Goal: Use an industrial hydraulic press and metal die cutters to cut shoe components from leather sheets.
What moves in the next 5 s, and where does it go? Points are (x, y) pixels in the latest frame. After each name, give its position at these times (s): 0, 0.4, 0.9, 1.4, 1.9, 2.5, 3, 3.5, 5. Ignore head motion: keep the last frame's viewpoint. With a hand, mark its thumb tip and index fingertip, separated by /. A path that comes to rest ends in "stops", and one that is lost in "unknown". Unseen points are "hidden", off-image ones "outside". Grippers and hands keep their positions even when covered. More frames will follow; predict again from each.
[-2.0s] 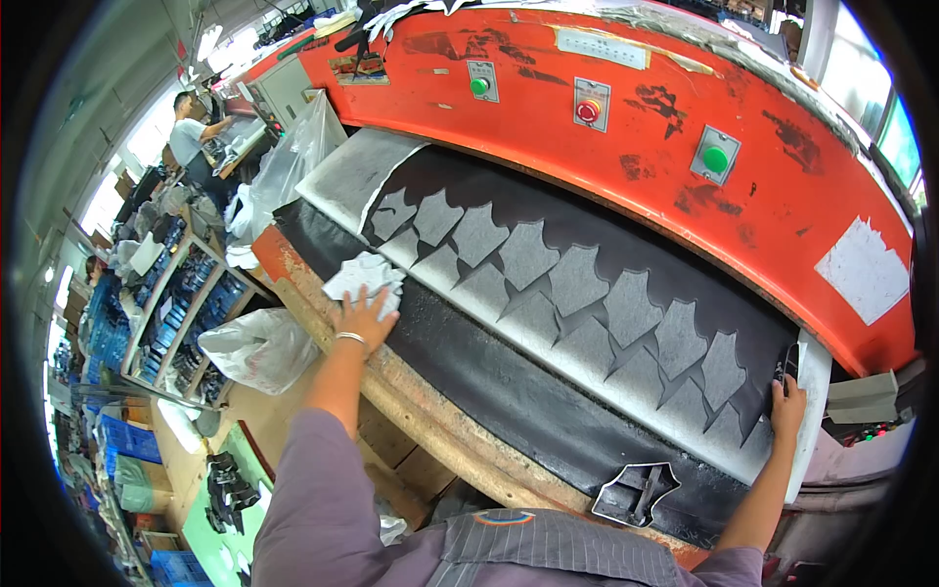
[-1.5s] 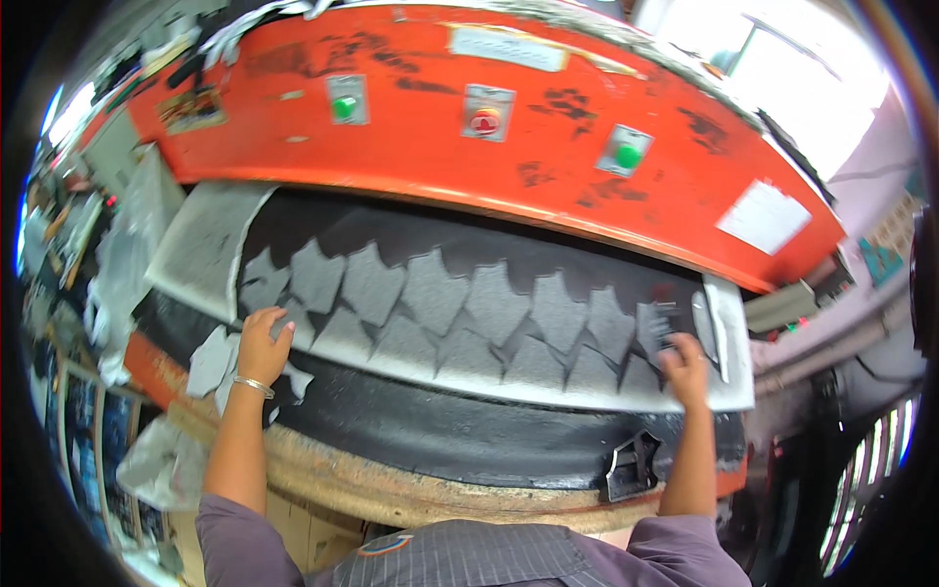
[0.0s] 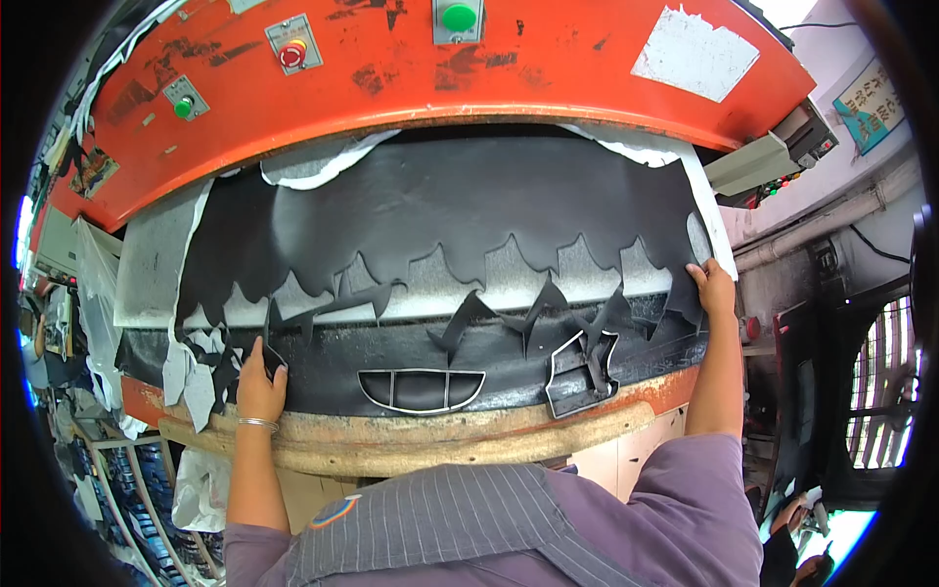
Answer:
shield-shaped metal cutting die: (582, 371) (602, 388) (470, 365) (234, 254) (227, 266) (225, 265) hidden hidden (216, 295)
large black leather sheet: (448, 227) (391, 236) (317, 255) (318, 249) (293, 276) stops
left hand: (281, 371)/(257, 337) (339, 330)/(323, 291) (205, 253)/(199, 255) (206, 248)/(200, 240) (201, 307)/(190, 277) (203, 310)/(189, 279) (193, 302)/(194, 286) (217, 363)/(223, 368) (193, 316)/(200, 313)
right hand: (692, 271)/(707, 272) (591, 372)/(577, 364) (452, 348)/(466, 347) (229, 256)/(243, 258) (225, 318)/(235, 260) (225, 316)/(236, 259) (316, 232)/(380, 183) (289, 342)/(307, 290) (207, 341)/(209, 313)

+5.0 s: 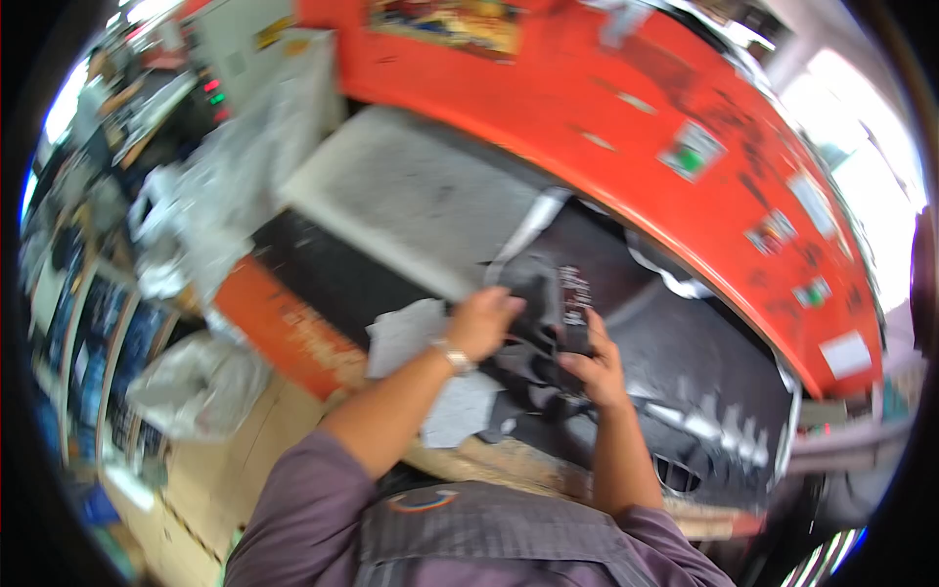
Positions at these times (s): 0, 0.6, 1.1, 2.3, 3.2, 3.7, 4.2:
shield-shaped metal cutting die: (569, 308) (608, 290) (603, 305) hidden hidden hidden hidden
shield-shaped cut leather piece: (525, 291) (405, 275) (502, 336) stops
left hand: (518, 303)/(516, 301) (389, 282)/(386, 272) (567, 345)/(565, 286) (694, 348)/(678, 347) (645, 421)/(636, 407) (644, 398)/(639, 368) (637, 394)/(628, 385)
right hand: (567, 363)/(566, 327) (600, 326)/(623, 299) (597, 361)/(628, 323) (825, 346)/(836, 343) unknown

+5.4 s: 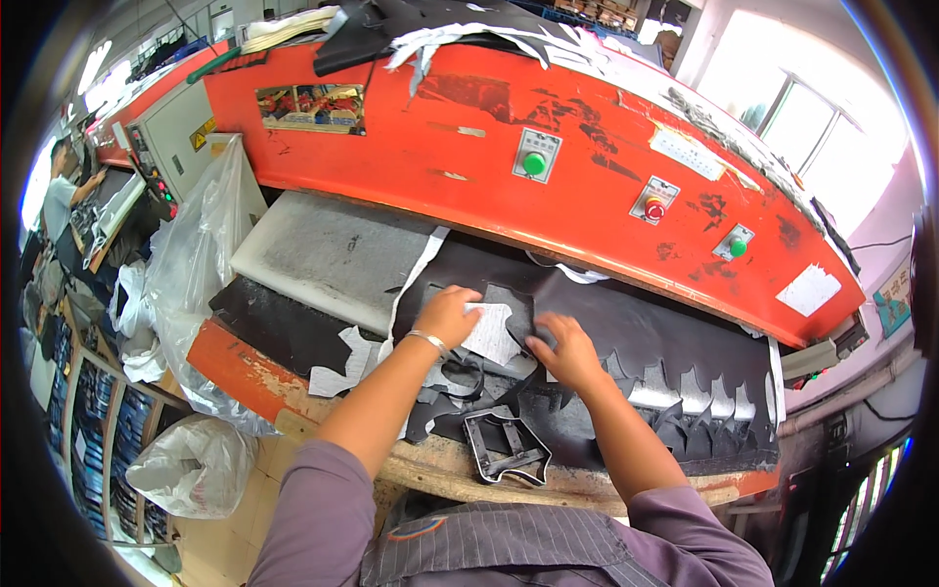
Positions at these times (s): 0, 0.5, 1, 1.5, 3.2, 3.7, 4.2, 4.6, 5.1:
shield-shaped metal cutting die: (506, 446) (506, 446) (504, 452) hidden hidden hidden hidden (550, 469) (486, 463)
large black leather sheet: (616, 326) (616, 326) (616, 326) (616, 326) (616, 326) (616, 326) (616, 326) (616, 326) (584, 346)
bunch of grey cut leather pieces: (374, 367) (374, 367) (375, 417) (434, 483) (278, 577) outside stops
shield-shaped cut leather piece: (490, 332) (445, 302) (358, 393) hidden hidden hidden hidden hidden hidden
left hand: (481, 312)/(476, 298) (424, 283)/(414, 278) (368, 390)/(342, 357) (445, 412)/(405, 386) (276, 560)/(256, 535) outside (264, 572)/(264, 567) (248, 385)/(256, 377) (417, 271)/(395, 262)
right hand: (530, 346)/(539, 328) (524, 321)/(533, 295) (452, 426)/(478, 399) (473, 405)/(488, 390) (420, 419)/(427, 400) (407, 447)/(411, 418) (437, 461)/(437, 421) (545, 497)/(555, 464) (500, 489)/(521, 446)

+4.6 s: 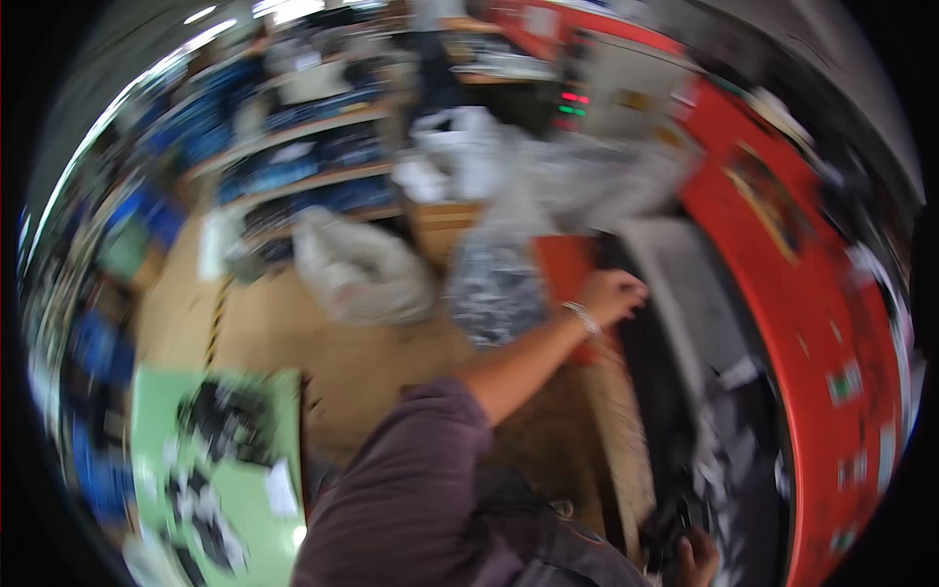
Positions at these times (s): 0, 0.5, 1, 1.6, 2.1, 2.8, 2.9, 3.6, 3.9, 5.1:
shield-shaped metal cutting die: (675, 531) (699, 488) (708, 480) (777, 471) (771, 450) (767, 459) (765, 463) (757, 520) hidden hidden
left hand: (639, 291)/(638, 291) (733, 343)/(724, 323) (738, 336)/(735, 320) (724, 451)/(736, 440) (719, 454)/(732, 441) (716, 459)/(730, 445) (714, 469)/(727, 453) outside outside/(461, 581) (257, 585)/(266, 585)
right hand: (683, 540)/(702, 525) (662, 513)/(687, 500) (655, 514)/(682, 491) (733, 497)/(754, 492) (730, 477)/(762, 475) (723, 485)/(759, 477) (721, 488)/(757, 480) (736, 525)/(767, 515) (737, 527)/(769, 514) (722, 530)/(746, 521)

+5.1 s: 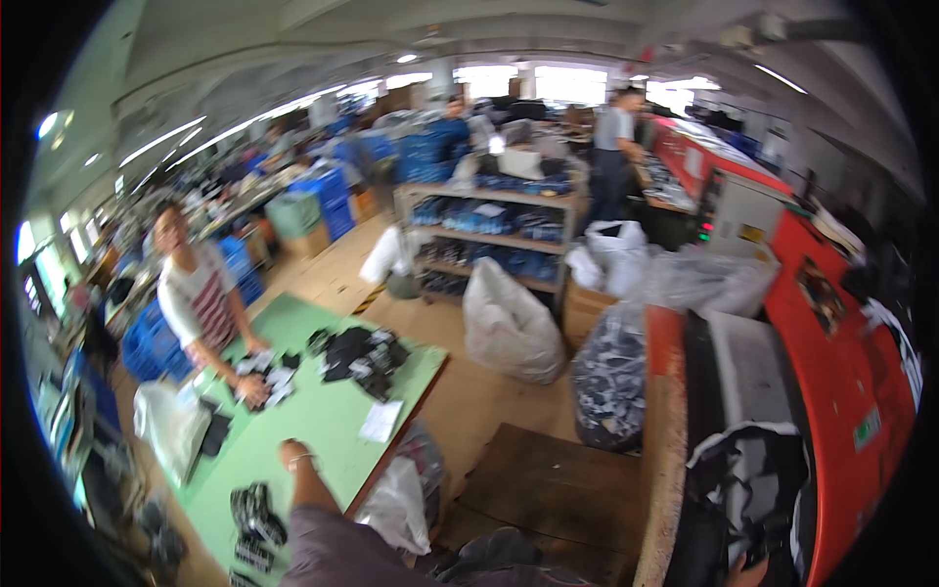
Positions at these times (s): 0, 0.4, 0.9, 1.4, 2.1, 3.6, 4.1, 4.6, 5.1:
shield-shaped metal cutting die: hidden (768, 537) (793, 487) (797, 480) (819, 474) (797, 529) (782, 516) (760, 497) (787, 544)
left hand: (310, 429)/(315, 437) (583, 440)/(622, 442) (783, 428)/(814, 484) (745, 497)/(770, 468) (827, 429)/(828, 427) (746, 549)/(766, 536) (746, 539)/(758, 524) (744, 494)/(734, 496) (769, 484)/(784, 469)
right hand: (745, 555)/(767, 558) (740, 555)/(773, 553) (747, 515)/(777, 527) (750, 514)/(776, 527) unknown

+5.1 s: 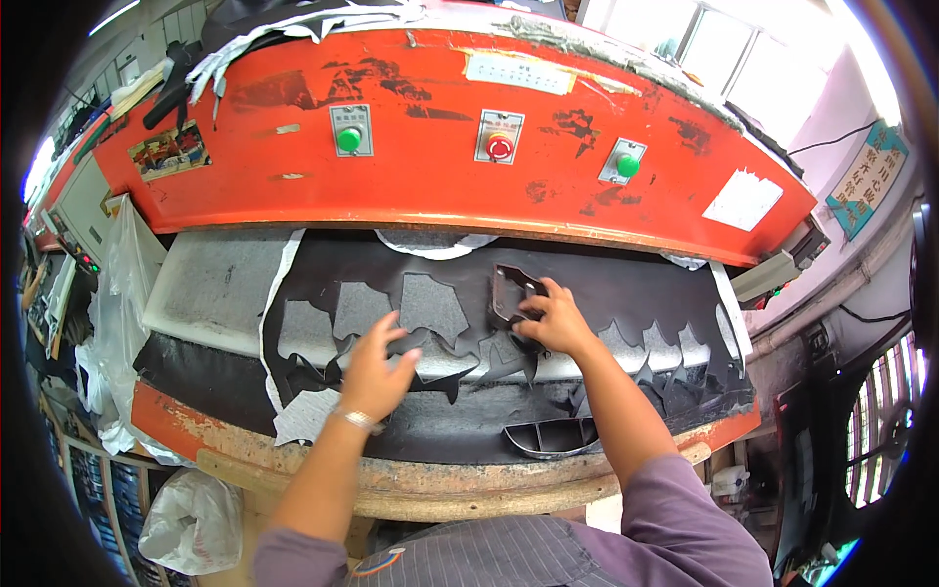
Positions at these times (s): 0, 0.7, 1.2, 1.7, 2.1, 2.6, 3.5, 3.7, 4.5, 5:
shield-shaped metal cutting die: (518, 299) (490, 278) (508, 308) (497, 289) (489, 275) (481, 260) (513, 263) (570, 236) (572, 265) (576, 280)
shield-shaped cut leather piece: hidden hidden hidden hidden hidden hidden (482, 272) (479, 281) (451, 337) (429, 364)
left hand: (413, 359)/(391, 319) (463, 337)/(442, 295) (386, 287)/(382, 274) (415, 376)/(403, 388) (460, 442)/(454, 445) (478, 343)/(475, 334) (501, 284)/(501, 265) (483, 283)/(475, 270) (437, 351)/(399, 313) (441, 372)/(389, 360)
right hand: (517, 334)/(520, 309) (505, 334)/(527, 283) (594, 274)/(631, 234) (531, 385)/(532, 349) (482, 465)/(476, 438) (487, 310)/(490, 277) (524, 311)/(512, 280) (564, 284)/(563, 261) (577, 315)/(581, 262) (589, 326)/(595, 267)

